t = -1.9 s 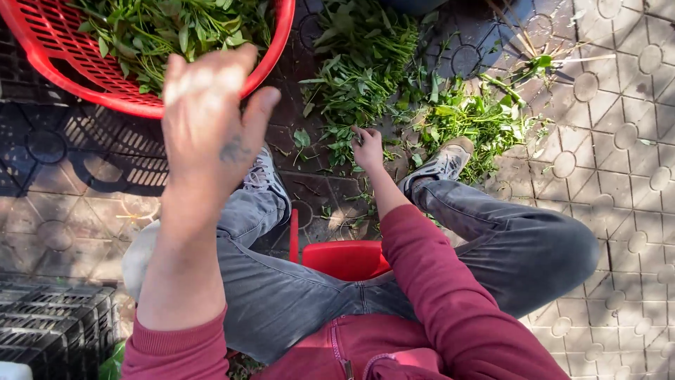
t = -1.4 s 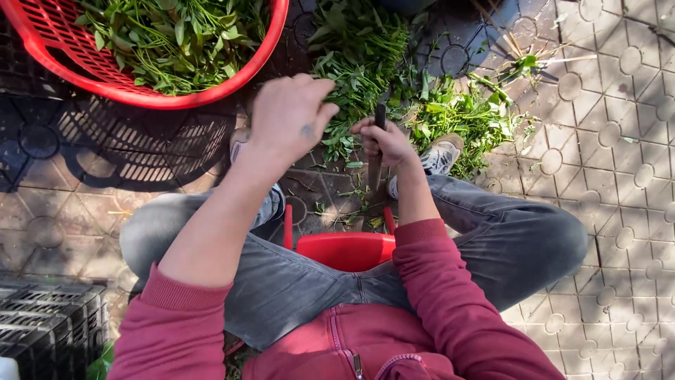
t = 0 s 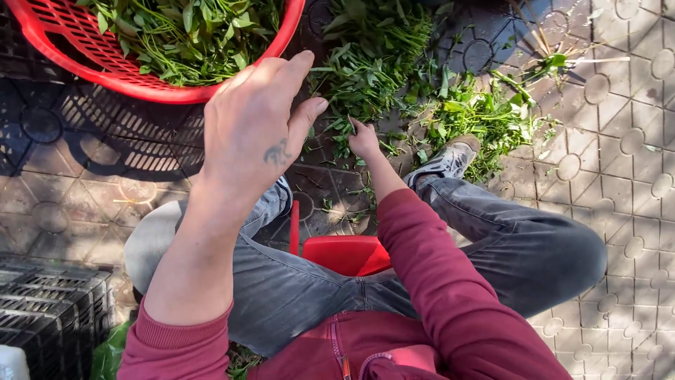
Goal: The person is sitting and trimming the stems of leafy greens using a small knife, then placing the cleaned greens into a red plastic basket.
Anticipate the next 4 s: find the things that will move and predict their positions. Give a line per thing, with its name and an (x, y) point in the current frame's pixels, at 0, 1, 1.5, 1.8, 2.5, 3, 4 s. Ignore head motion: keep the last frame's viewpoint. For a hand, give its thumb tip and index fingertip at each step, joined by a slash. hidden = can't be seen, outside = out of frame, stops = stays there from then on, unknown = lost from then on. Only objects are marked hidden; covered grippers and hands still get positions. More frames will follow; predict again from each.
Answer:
small dark-handled knife: (352, 127) (351, 123) (384, 148) (387, 156) (372, 164) (390, 155) (396, 144)
left hand: (320, 101)/(305, 58) (215, 6)/(175, 39) (319, 69)/(312, 63) (369, 135)/(367, 134) (357, 131)/(351, 134) (366, 141)/(364, 141) (256, 97)/(229, 43)
right hand: (350, 133)/(350, 116) (344, 129)/(344, 123) (367, 126)/(366, 124) (386, 117)/(387, 108) (382, 112)/(379, 100) (378, 116)/(376, 108) (385, 140)/(383, 140)

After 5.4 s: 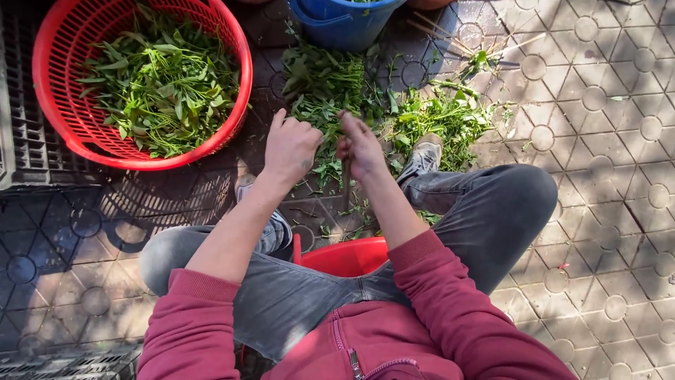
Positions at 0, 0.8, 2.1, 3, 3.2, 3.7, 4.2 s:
small dark-handled knife: (346, 167) (286, 200) (411, 130) (361, 161) (359, 147) (382, 136) (331, 187)
small leafy sprig: hidden hidden hidden (339, 132) (329, 150) (332, 155) hidden
left hand: (323, 140)/(315, 138) (251, 140)/(237, 109) (318, 137)/(314, 136) (339, 143)/(340, 151) (324, 158)/(327, 161) (315, 151)/(331, 152) (222, 149)/(199, 108)
right hand: (346, 116)/(341, 120) (282, 201)/(284, 197) (407, 110)/(402, 121) (356, 121)/(356, 103) (335, 133)/(333, 126) (373, 105)/(371, 102) (328, 181)/(323, 180)

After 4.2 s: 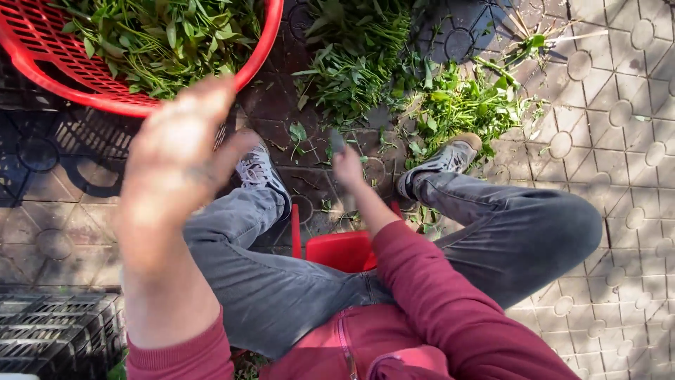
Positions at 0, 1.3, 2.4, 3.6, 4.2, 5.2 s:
small dark-handled knife: (342, 164) (363, 104) (354, 102) (401, 133) (350, 100) (381, 150)
left hand: (253, 139)/(228, 79) (300, 148)/(291, 99) (339, 183)/(337, 142) (329, 115)/(327, 115) (258, 80)/(228, 32) (354, 129)/(341, 131)
right hand: (339, 157)/(333, 153) (357, 73)/(361, 76) (345, 106)/(355, 100) (441, 83)/(415, 86) (342, 106)/(350, 106) (405, 94)/(393, 96)

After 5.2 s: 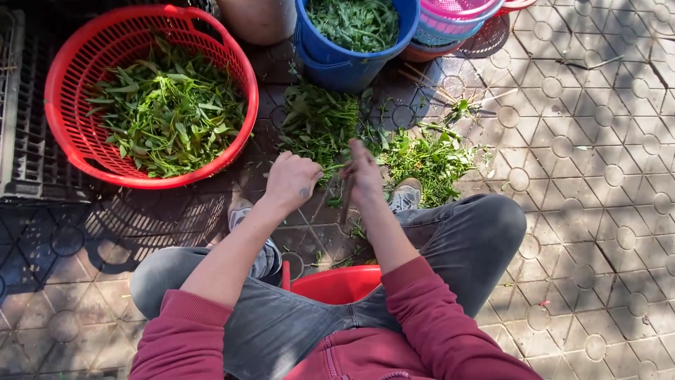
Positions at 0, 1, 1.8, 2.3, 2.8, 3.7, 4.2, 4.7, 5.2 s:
small dark-handled knife: (349, 188) (330, 174) (343, 183) (364, 179) (333, 202) (338, 191) (354, 182) (340, 201) (337, 223)
short green stem with leaves: hidden hidden (312, 152) (261, 116) hidden hidden hidden hidden hidden
left hand: (323, 173)/(314, 177) (256, 147)/(238, 120) (296, 153)/(293, 153) (247, 115)/(238, 131) (255, 141)/(242, 113) (306, 155)/(301, 153) (258, 121)/(251, 131) (234, 123)/(218, 102) (259, 137)/(251, 114)
right hand: (355, 140)/(351, 147) (325, 172)/(329, 172) (340, 148)/(329, 149) (382, 143)/(372, 154) (331, 178)/(333, 182) (338, 145)/(316, 149) (366, 140)/(350, 154) (332, 194)/(331, 197) (319, 208)/(321, 210)

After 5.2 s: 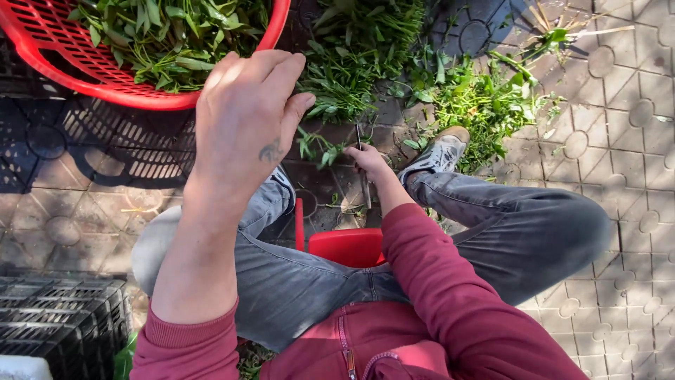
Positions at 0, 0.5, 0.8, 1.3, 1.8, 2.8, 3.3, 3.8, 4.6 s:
small dark-handled knife: (362, 169) (372, 175) (379, 139) (393, 156) (398, 148) (436, 133) (390, 141) (406, 99) (385, 163)
long leafy green stems: (320, 146) (338, 169) (345, 150) (360, 76) (373, 94) (333, 99) (237, 47) hidden hidden
left hand: (308, 98)/(301, 62) (311, 121)/(306, 81) (329, 109)/(314, 110) (341, 94)/(330, 93) (377, 114)/(359, 121) (319, 93)/(323, 91) (188, 16)/(211, 35) (264, 36)/outside (362, 109)/(355, 110)
right hand: (344, 149)/(345, 151) (360, 143)/(376, 151) (363, 126)/(376, 137) (423, 98)/(395, 100) (432, 92)/(420, 92) (455, 90)/(469, 93) (394, 109)/(395, 108) (389, 92)/(386, 97) (389, 100)/(382, 102)

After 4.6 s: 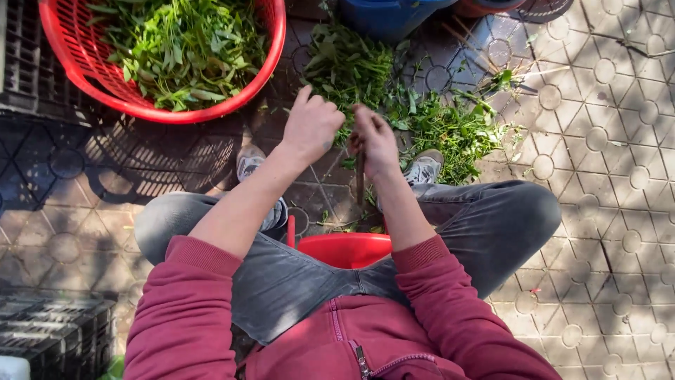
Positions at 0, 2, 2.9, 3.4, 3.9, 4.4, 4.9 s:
small dark-handled knife: (361, 164) hidden (349, 156) (372, 145) (349, 156) (350, 141) (352, 135)
left hand: (340, 121)/(334, 123) (329, 107)/(336, 113) (272, 86)/(262, 46) (322, 116)/(315, 117) (323, 122)/(315, 123) (227, 46)/(194, 11) (284, 87)/(278, 72)
right hand: (359, 108)/(355, 113) (434, 85)/(415, 85) (345, 137)/(346, 140) (361, 112)/(361, 117) (359, 100)/(358, 111) (345, 137)/(345, 136) (335, 129)/(339, 130)

